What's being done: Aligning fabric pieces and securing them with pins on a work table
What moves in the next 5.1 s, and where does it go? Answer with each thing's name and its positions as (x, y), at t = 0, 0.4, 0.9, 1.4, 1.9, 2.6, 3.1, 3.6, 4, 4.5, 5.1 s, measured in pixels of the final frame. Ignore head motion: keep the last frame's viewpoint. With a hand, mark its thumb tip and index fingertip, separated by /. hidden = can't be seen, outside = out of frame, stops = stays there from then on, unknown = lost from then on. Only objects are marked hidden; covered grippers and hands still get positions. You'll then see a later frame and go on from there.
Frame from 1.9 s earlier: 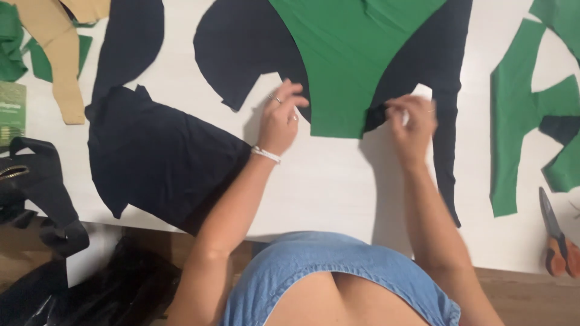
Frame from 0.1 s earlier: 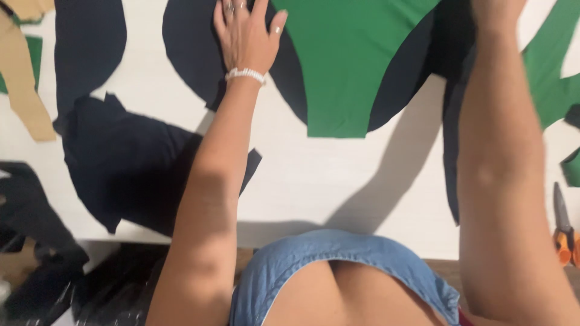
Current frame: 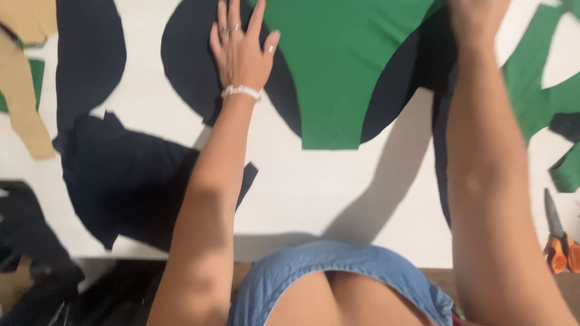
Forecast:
left hand: (275, 34)/(261, 3) (274, 37)/(263, 3) (277, 31)/(262, 4) (276, 36)/(264, 4) (272, 40)/(265, 25) (286, 45)/(276, 36) (290, 41)/(277, 20) outside outside (298, 25)/(281, 0) (301, 38)/(282, 9)

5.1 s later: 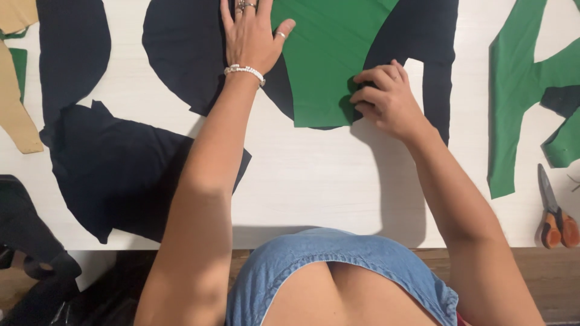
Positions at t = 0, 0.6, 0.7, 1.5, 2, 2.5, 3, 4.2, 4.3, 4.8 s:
left hand: (291, 21)/outside (292, 19)/outside (291, 17)/outside (275, 19)/(271, 5) outside outside (281, 21)/outside (284, 29)/(278, 5) (284, 29)/(277, 4) (286, 31)/(275, 19)
right hand: (359, 101)/(354, 101) (391, 97)/(375, 94) (398, 95)/(387, 93) outside outside outside (408, 22)/(388, 25) (382, 12)/(378, 17) (383, 12)/(379, 16) (386, 15)/(379, 19)

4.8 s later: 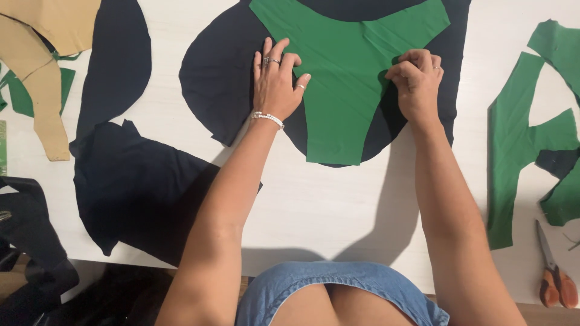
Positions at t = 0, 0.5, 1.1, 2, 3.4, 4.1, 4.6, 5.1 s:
left hand: (305, 77)/(297, 68) (303, 75)/(299, 81) (295, 73)/(301, 67) (290, 27)/(277, 1) (293, 34)/(279, 6) (301, 32)/(277, 6) (311, 39)/(298, 5) (318, 33)/(304, 4)
right hand: (395, 73)/(389, 76) (396, 74)/(391, 77) (399, 74)/(394, 76) (439, 18)/(453, 18) (386, 28)/outside (350, 174)/(348, 152) (316, 125)/(317, 78) (311, 129)/(313, 77)

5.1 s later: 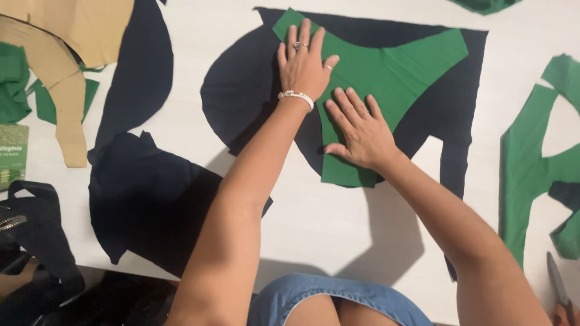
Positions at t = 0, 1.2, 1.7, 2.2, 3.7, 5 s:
left hand: (335, 58)/(323, 31) (289, 44)/(285, 33) (284, 30)/(279, 28) (284, 31)/(285, 23) (286, 33)/(278, 30) (278, 26)/(272, 28)
right hand: (324, 151)/(328, 101) (400, 132)/(386, 133) (391, 128)/(387, 133) (400, 128)/(395, 131) (434, 64)/(447, 61) (469, 46)/(476, 58)

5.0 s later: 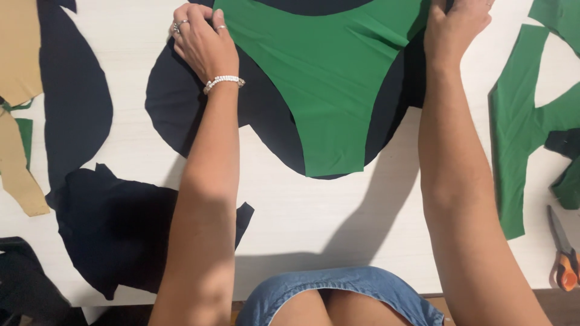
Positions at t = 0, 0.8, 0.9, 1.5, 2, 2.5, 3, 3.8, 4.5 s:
green brief-shaped fabric piece: (331, 86) (329, 87) (331, 92) (331, 93) (327, 101) (322, 97) (323, 106) stops
left hand: (217, 13)/(211, 18) (262, 10)/outside (309, 28)/(345, 12) (318, 50)/(357, 35) (324, 131)/(345, 117) (291, 175)/(320, 172) (299, 53)/(278, 17) (141, 177)/(116, 161) (201, 217)/(180, 203)
right hand: outside/(452, 5) (420, 18)/outside (375, 55)/(364, 34) (327, 213)/(317, 204) (392, 149)/(374, 145) (369, 127)/(353, 128) (314, 102)/(326, 49) (448, 185)/(456, 164) (423, 224)/(439, 212)

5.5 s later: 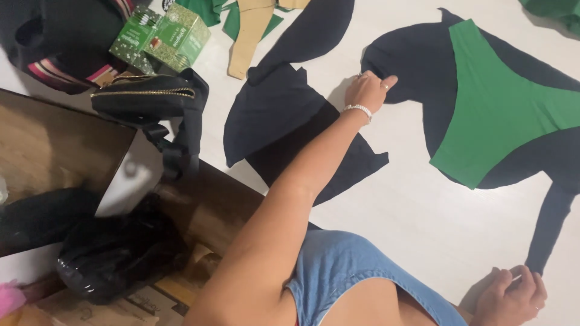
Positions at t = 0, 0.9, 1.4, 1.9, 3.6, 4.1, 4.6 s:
green brief-shaped fabric piece: (498, 118) (498, 118) (485, 121) (465, 128) (467, 128) (460, 135) (460, 135)
left hand: (393, 78)/(378, 92) (428, 44)/(431, 41) (436, 52)/(434, 49) (448, 97)/(446, 95) (426, 47)/(422, 46) (460, 72)/(453, 50) (453, 116)/(464, 96)
right hand: (509, 274)/(525, 269) (566, 205)/(567, 208) (562, 139)/(561, 133) (465, 192)/(466, 179) (477, 178)/(475, 176) (541, 106)/(570, 98) unknown

